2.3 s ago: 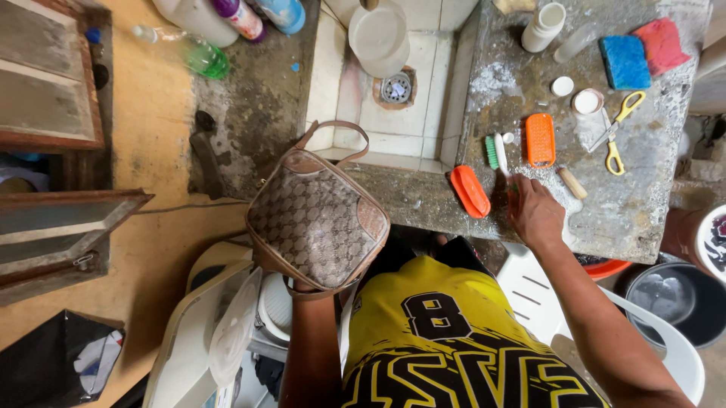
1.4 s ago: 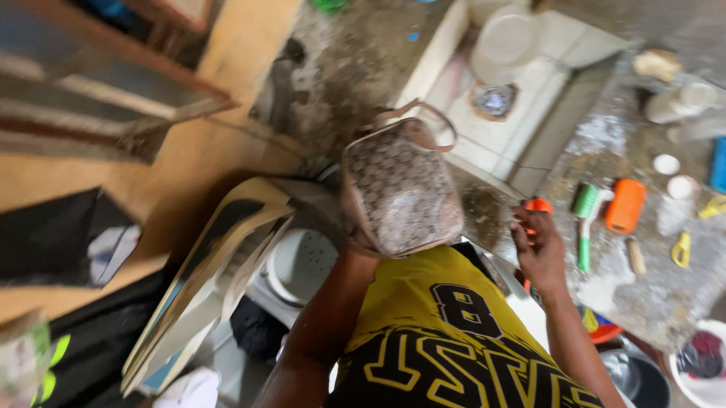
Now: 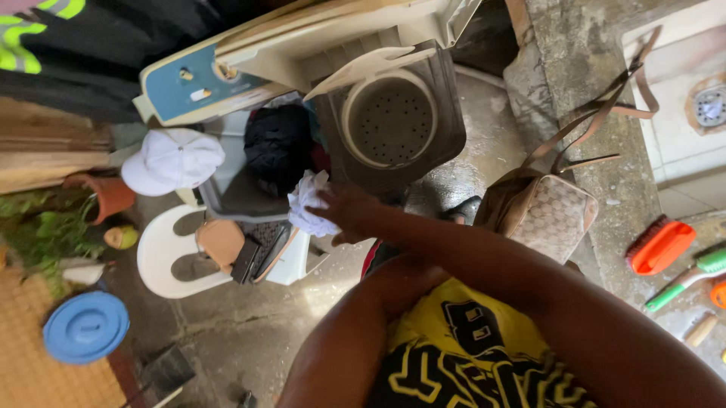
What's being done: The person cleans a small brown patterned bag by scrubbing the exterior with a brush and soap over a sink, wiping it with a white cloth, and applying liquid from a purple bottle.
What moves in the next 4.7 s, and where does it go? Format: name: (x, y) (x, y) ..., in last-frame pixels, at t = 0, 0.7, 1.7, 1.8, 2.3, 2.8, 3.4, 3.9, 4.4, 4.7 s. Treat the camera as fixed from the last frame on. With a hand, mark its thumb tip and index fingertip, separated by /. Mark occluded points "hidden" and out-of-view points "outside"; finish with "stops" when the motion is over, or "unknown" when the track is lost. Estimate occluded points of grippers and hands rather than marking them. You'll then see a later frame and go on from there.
small brown patterned bag: (544, 218) (512, 241) (547, 252) (542, 242) (550, 208) (534, 197) (541, 174) (550, 161) (582, 148) (601, 173)
white cloth: (310, 204) (344, 226) (576, 230) (563, 227) (572, 308) (529, 270) (504, 253) (493, 323) (508, 316) (496, 302)
left hand: (499, 259)/(503, 223) (474, 258)/(483, 224) (571, 252)/(594, 223) (580, 242)/(605, 213) (522, 197)/(556, 178) (517, 186)/(549, 176) (513, 167)/(543, 159) (529, 138)/(564, 137) (552, 118)/(594, 125) (585, 96)/(633, 104)
right hand: (336, 249)/(306, 211) (363, 231)/(352, 215) (568, 222)/(626, 207) (550, 230)/(606, 213) (586, 303)/(626, 283) (485, 258)/(519, 233) (484, 288)/(517, 260) (496, 362)/(498, 331) (504, 354)/(513, 298) (492, 342)/(528, 241)

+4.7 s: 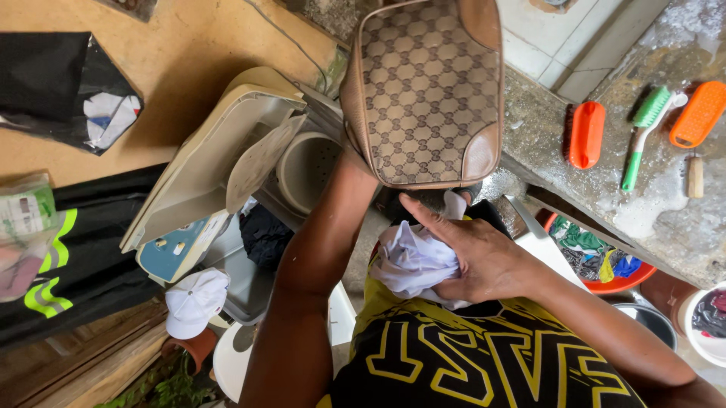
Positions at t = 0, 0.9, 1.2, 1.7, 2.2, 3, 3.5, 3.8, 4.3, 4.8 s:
small brown patterned bag: (429, 93) (479, 106) (475, 105) (455, 96) (456, 123) (456, 102) (479, 57) (513, 60) (507, 69) (488, 69)
white cloth: (416, 256) (403, 267) (406, 263) (493, 215) (471, 216) (495, 206) (499, 225) (470, 205) stops
left hand: (362, 53)/(399, 30) (412, 60)/(442, 49) (412, 63)/(439, 53) (409, 59)/(431, 51) (425, 77)/(429, 75) (439, 79)/(439, 72) (444, 17)/(483, 7) (457, 42)/(493, 33) (447, 96)/(470, 71) (429, 92)/(461, 85)
right hand: (444, 289)/(404, 190) (432, 293)/(382, 236) (435, 291)/(389, 236) (514, 234)/(490, 172) (489, 221)/(484, 175) (522, 213)/(492, 162) (521, 243)/(492, 197) (489, 209)/(497, 159) (494, 199)/(496, 164) (501, 200)/(511, 155)

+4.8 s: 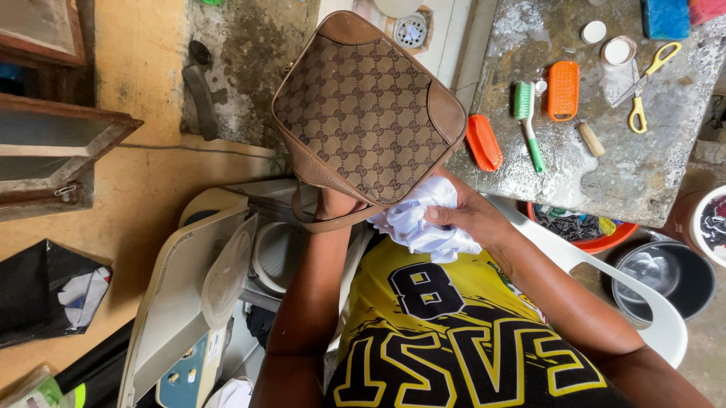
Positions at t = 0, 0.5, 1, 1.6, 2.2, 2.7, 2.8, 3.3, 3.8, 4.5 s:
small brown patterned bag: (366, 110) (359, 106) (297, 96) (251, 122) (257, 130) (304, 134) (327, 142) (344, 161) (375, 150) (366, 134)
white cloth: (422, 220) (411, 220) (346, 260) (316, 249) (271, 289) (280, 302) stops
left hand: (329, 152)/(354, 131) (309, 151)/(339, 123) (248, 138)/(283, 103) (210, 172)/(240, 139) (220, 174)/(251, 142) (253, 157)/(287, 129) (276, 158)/(308, 133) (321, 145)/(351, 122) (342, 136)/(371, 112) (329, 148)/(358, 124)
right hand: (427, 214)/(423, 167) (415, 219)/(402, 181) (326, 269)/(325, 243) (303, 300)/(298, 284) (314, 297)/(309, 291) (365, 181)/(363, 151) (370, 166)/(366, 140) (354, 143)/(368, 104) (387, 127)/(412, 97) (459, 252)/(471, 220)

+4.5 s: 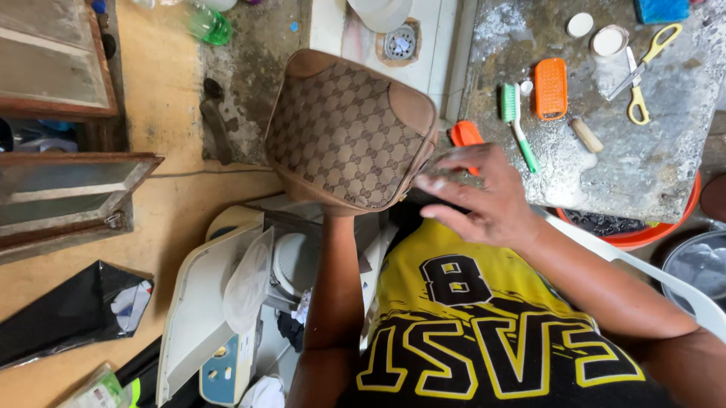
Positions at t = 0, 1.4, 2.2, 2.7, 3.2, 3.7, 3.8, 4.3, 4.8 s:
small brown patterned bag: (349, 131) (360, 61) (324, 59) (327, 68) (331, 52) stops
left hand: (317, 148)/(342, 124) (325, 67)/(357, 54) (281, 77)/(305, 50) (285, 90)/(315, 66) (290, 83)/(316, 58) (290, 78)/(316, 52) (291, 77)/(319, 52) (290, 75)/(320, 47) (284, 76)/(320, 46)
right hand: (424, 215)/(423, 181) (371, 143)/(363, 99) (566, 35)/(570, 18) (555, 10)/outside (360, 111)/(323, 88) (371, 115)/(338, 91) (378, 110)/(346, 85) (431, 75)/(418, 53) (551, 33)/(560, 3)

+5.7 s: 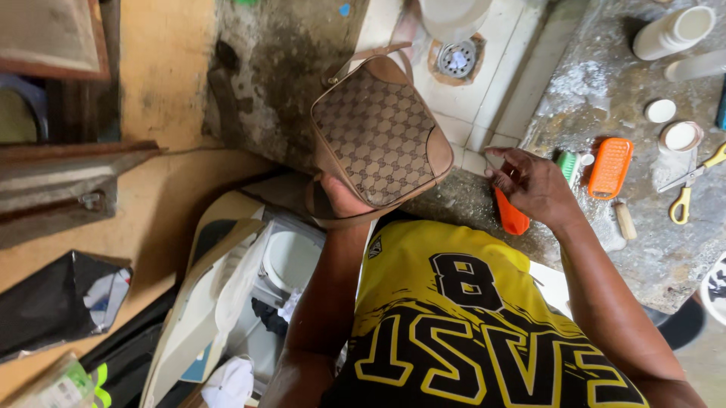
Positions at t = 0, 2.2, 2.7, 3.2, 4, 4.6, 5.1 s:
small brown patterned bag: (380, 134) (380, 162) (366, 145) (370, 144) (381, 135) stops
purple bottle: hidden hidden outside (482, 160) (474, 192) stops
red bottle cap: hidden hidden outside (497, 145) (487, 205) (489, 206) (486, 211)
left hand: (348, 167)/(354, 138) (351, 186)/(363, 173) (340, 163)/(360, 146) (346, 150)/(362, 136) (336, 147)/(365, 132) stops

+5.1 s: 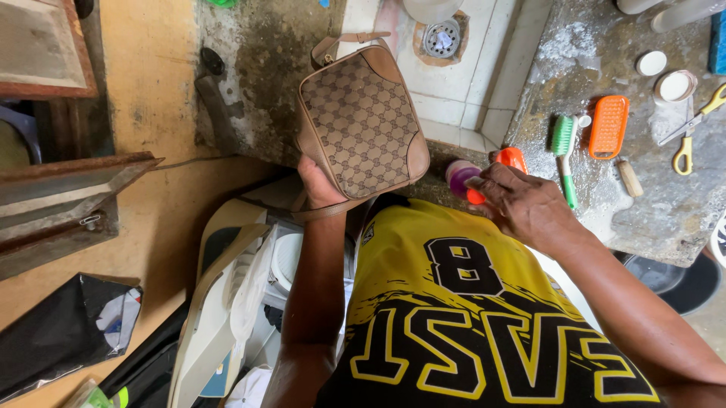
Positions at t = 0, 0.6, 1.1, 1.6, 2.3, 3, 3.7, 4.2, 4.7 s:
small brown patterned bag: (362, 124) (364, 120) (360, 121) (351, 120) (357, 104) (370, 100) (368, 105) (377, 113) (373, 110)
purple bottle: (463, 179) (462, 178) (471, 179) (471, 179) (471, 172) (589, 171) stops
red bottle cap: (476, 195) (473, 193) (564, 107) (543, 110) stops
left hand: (310, 137)/(338, 119) (311, 132)/(338, 115) (305, 132)/(333, 110) (297, 135)/(324, 110) (305, 121)/(331, 99) (317, 121)/(345, 96) (309, 133)/(336, 105) (317, 152)/(341, 113) (312, 143)/(337, 107)
right hand: (480, 211)/(477, 182) (502, 227)/(461, 200) (562, 108)/(559, 106) (549, 120)/(547, 97) (459, 195)/(466, 153) (565, 180)/(601, 140) (558, 176)/(592, 138) stops

